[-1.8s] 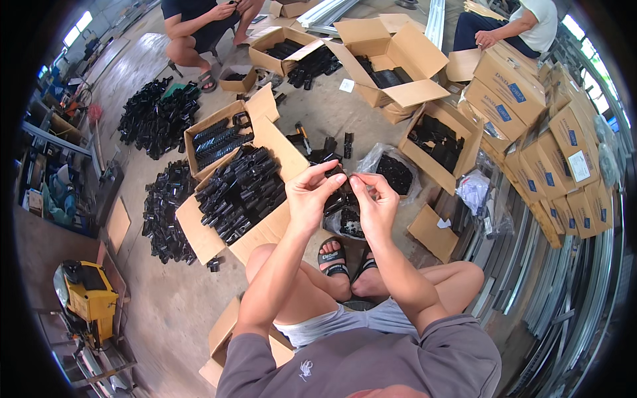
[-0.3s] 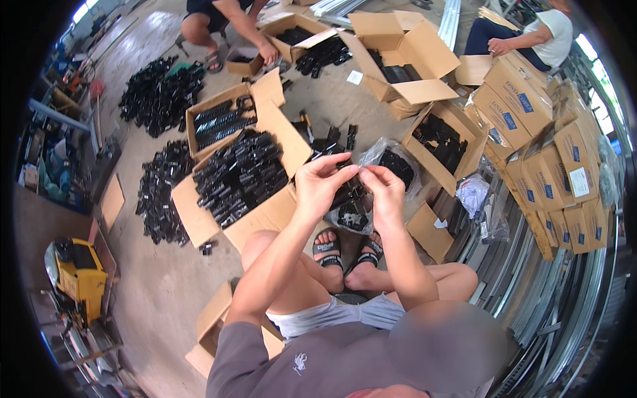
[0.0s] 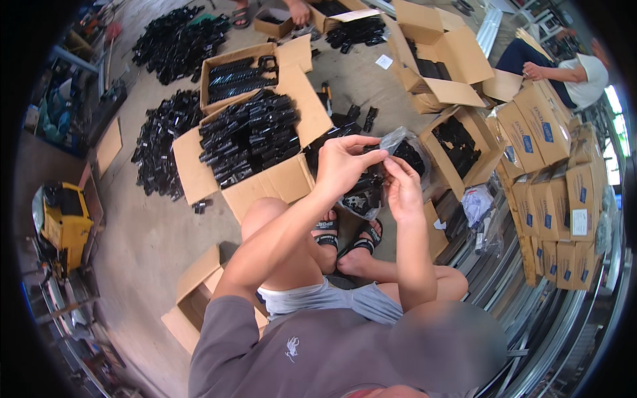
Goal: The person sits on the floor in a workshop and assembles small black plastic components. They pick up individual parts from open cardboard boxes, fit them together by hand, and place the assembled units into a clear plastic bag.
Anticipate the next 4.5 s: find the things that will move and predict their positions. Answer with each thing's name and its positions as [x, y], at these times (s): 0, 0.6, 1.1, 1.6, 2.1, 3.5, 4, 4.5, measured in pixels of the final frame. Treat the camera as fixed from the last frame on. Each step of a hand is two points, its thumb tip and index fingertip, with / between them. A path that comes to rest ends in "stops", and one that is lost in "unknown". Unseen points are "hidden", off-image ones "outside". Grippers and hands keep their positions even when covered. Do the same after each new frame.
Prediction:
left hand: [382, 154]/[377, 144] [379, 153]/[370, 143] [385, 152]/[374, 140] [377, 157]/[383, 165] [375, 151]/[379, 157] stops
right hand: [387, 160]/[387, 156] [389, 166]/[387, 159] [386, 170]/[384, 160] [388, 169]/[384, 161] [358, 192]/[360, 190] [405, 173]/[405, 169] [396, 172]/[397, 168] [393, 167]/[395, 166]

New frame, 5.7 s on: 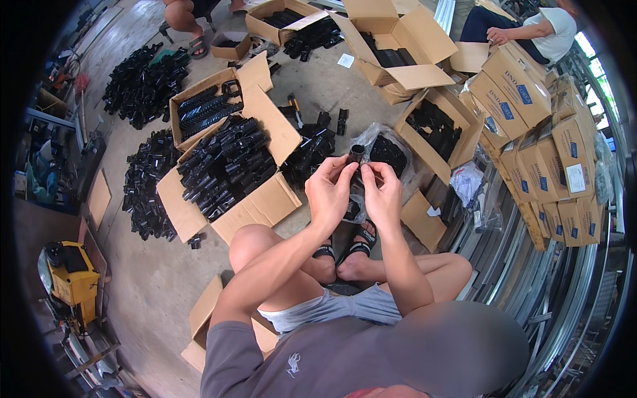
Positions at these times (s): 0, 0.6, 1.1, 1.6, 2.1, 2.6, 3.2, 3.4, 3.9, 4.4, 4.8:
assembled black pipe joint: [356, 166] [358, 166] [359, 165] [359, 164] [356, 165] [350, 161] [325, 141] hidden hidden hidden hidden
right hand: [365, 169]/[369, 167] [365, 170]/[368, 167] [367, 169]/[368, 168] [359, 176]/[375, 161] [348, 187]/[370, 169] [359, 173]/[372, 159] [344, 132]/[353, 128] [359, 119]/[363, 119] [415, 179]/[406, 194] [392, 185]/[385, 195] [444, 135]/[447, 134]

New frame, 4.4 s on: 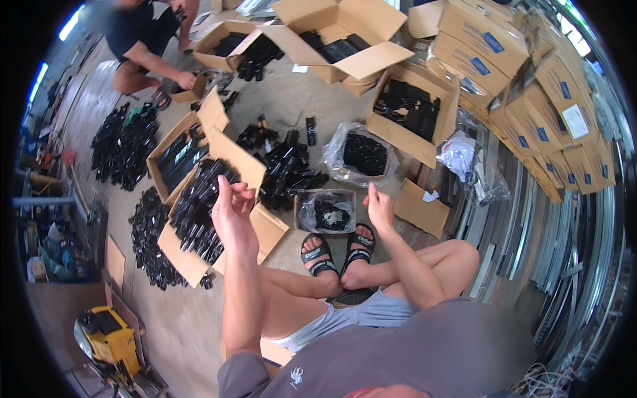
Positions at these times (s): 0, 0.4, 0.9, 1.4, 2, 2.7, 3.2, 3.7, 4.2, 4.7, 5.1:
black pipe joint half: [311, 130] [311, 130] [311, 130] [312, 130] [338, 129] [300, 193] [328, 159] [334, 142] [324, 148] [337, 169] [338, 166]
stack of black joint halves: hidden hidden hidden [412, 111] [413, 109] [371, 201] stops
black pipe joint half: hidden hidden hidden hidden hidden hidden [379, 148] [344, 134] [335, 141] [342, 164] [343, 162]
left hand: [224, 179]/[243, 181] [317, 164]/[310, 151] [321, 146]/[309, 129] [318, 138]/[309, 137] [338, 133]/[338, 137] [303, 175]/[312, 188] [336, 188]/[329, 167] [348, 165]/[332, 141] [331, 177]/[330, 149] [346, 202]/[338, 167] [346, 196]/[338, 173]
right hand: [373, 184]/[370, 196] [418, 113]/[421, 110] [404, 112]/[400, 100] [406, 109]/[406, 95] [420, 113]/[426, 108] [380, 201]/[382, 199] [383, 150]/[379, 133] [351, 135]/[350, 120] [331, 133]/[331, 115] [335, 156]/[339, 140] [345, 153]/[345, 136]

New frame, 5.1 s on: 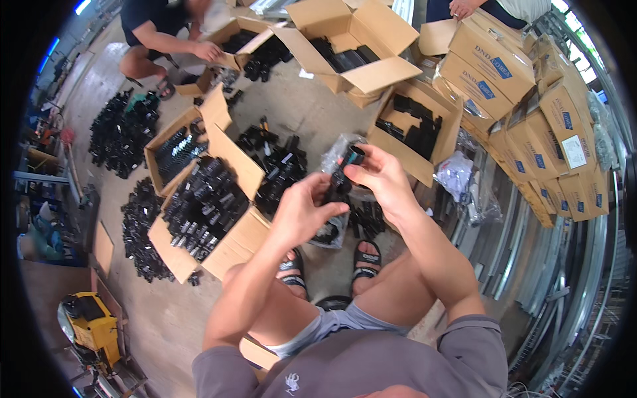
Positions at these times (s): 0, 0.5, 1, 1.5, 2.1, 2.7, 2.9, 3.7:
black pipe joint half: [340, 179] [309, 161] [294, 164] [290, 163] [319, 169] [328, 184] [325, 190] [329, 174]
black pipe joint half: [346, 176] [312, 159] [297, 161] [294, 162] [323, 168] [331, 181] [328, 188] [333, 173]
left hand: [345, 209]/[339, 186] [297, 183]/[291, 162] [282, 183]/[279, 161] [280, 186]/[280, 149] [303, 189]/[309, 153] [309, 201]/[316, 163] [312, 206]/[319, 168] [320, 203]/[322, 161]
right hand: [350, 168]/[352, 150] [367, 151]/[368, 151] [379, 174]/[379, 176] [368, 174]/[368, 173] [359, 150]/[358, 150] [350, 175]/[353, 167] [341, 181]/[344, 174] [354, 163]/[356, 146]

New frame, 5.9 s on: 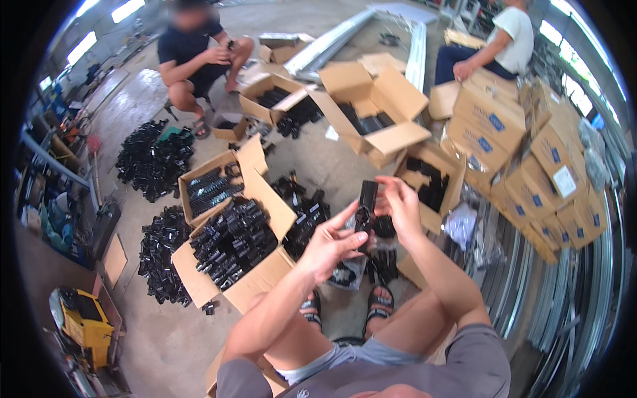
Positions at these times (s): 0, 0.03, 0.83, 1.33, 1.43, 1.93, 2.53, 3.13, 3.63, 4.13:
black pipe joint half: [365, 209] [364, 206] [349, 193] [355, 199] [357, 199] [344, 197] [367, 211] stops
black pipe joint half: [369, 208] [368, 205] [352, 191] [358, 197] [360, 197] [349, 196] [374, 211] stops
left hand: [366, 236]/[359, 204] [366, 233]/[358, 201] [351, 216]/[338, 187] [358, 219]/[343, 190] [360, 219]/[346, 191] [346, 219]/[332, 191] [372, 244]/[357, 204] stops
right hand: [384, 184]/[378, 185] [385, 183]/[378, 185] [346, 274]/[345, 274] [339, 280]/[341, 278] [337, 277]/[339, 275] [355, 207]/[353, 202] [387, 205]/[388, 195] [388, 208]/[388, 201] [387, 208]/[389, 208] [384, 209]/[388, 209]

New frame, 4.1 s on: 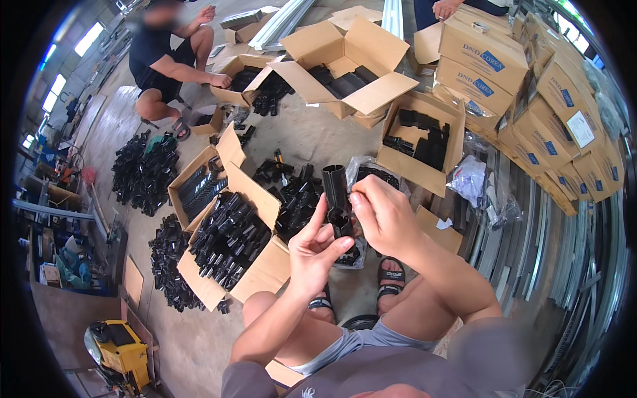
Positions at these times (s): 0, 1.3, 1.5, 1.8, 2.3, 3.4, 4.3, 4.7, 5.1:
black pipe joint half: [335, 203] [319, 217] [314, 210] [314, 203] [297, 202] [325, 222] [332, 219] [336, 219] [337, 217]
black pipe joint half: [343, 202] [324, 215] [319, 208] [318, 203] [300, 202] [328, 221] [336, 218] [340, 218] [341, 217]
left hand: [351, 240]/[322, 194] [307, 254]/[315, 201] [319, 248]/[307, 191] [310, 231]/[306, 191] [295, 233]/[279, 187] [325, 237]/[300, 182] [329, 230]/[307, 186] [329, 234]/[313, 189] [333, 233]/[317, 192]
right hand: [353, 197]/[360, 195] [374, 186]/[376, 211] [367, 162]/[373, 174] [388, 189]/[389, 189] [387, 201]/[382, 201] [329, 217]/[328, 212] [334, 223]/[333, 216] stops

